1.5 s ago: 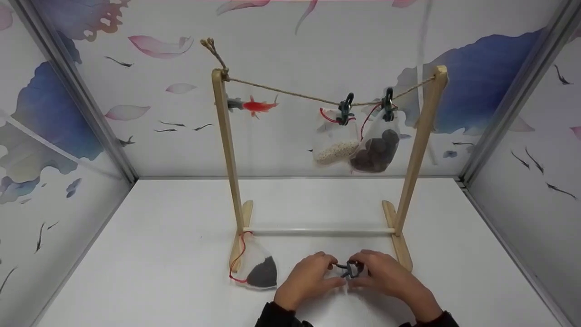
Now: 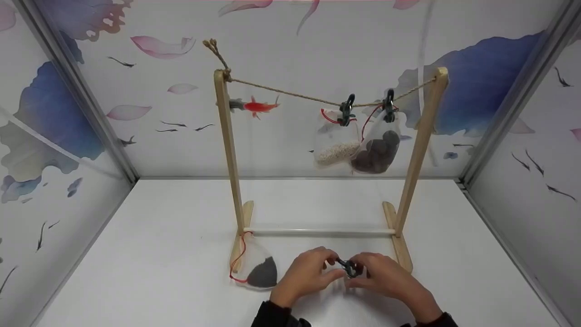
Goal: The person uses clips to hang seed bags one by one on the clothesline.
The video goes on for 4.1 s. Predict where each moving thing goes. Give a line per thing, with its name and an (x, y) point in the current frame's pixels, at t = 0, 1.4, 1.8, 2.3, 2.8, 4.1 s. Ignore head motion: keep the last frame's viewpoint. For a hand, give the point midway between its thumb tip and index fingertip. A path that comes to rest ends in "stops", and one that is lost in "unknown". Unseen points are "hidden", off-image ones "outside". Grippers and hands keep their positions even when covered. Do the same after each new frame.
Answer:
dark green clip: (350, 268) (342, 261) (329, 249) (266, 243) (251, 247) (238, 242)
left hand: (346, 266) (336, 253) (323, 244) (263, 241) (247, 245) (233, 242)
right hand: (349, 275) (347, 280) (341, 290) (337, 292) (325, 280) (264, 258)

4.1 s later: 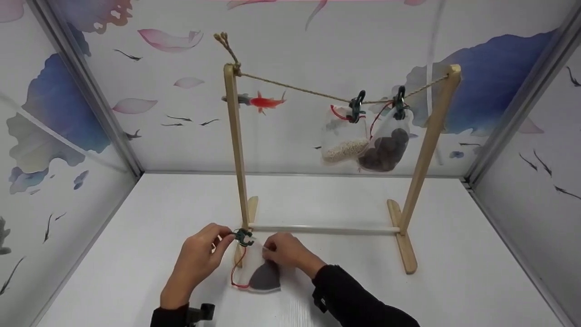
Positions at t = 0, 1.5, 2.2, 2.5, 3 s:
dark green clip: (243, 237) (249, 148) (266, 102) (269, 86) (269, 82)
mesh bag of black seeds with red drawstring: (260, 272) (277, 188) (289, 133) (287, 127) (288, 127)
left hand: (239, 237) (240, 151) (259, 109) (262, 89) (264, 84)
right hand: (269, 254) (289, 181) (306, 124) (302, 115) (304, 114)

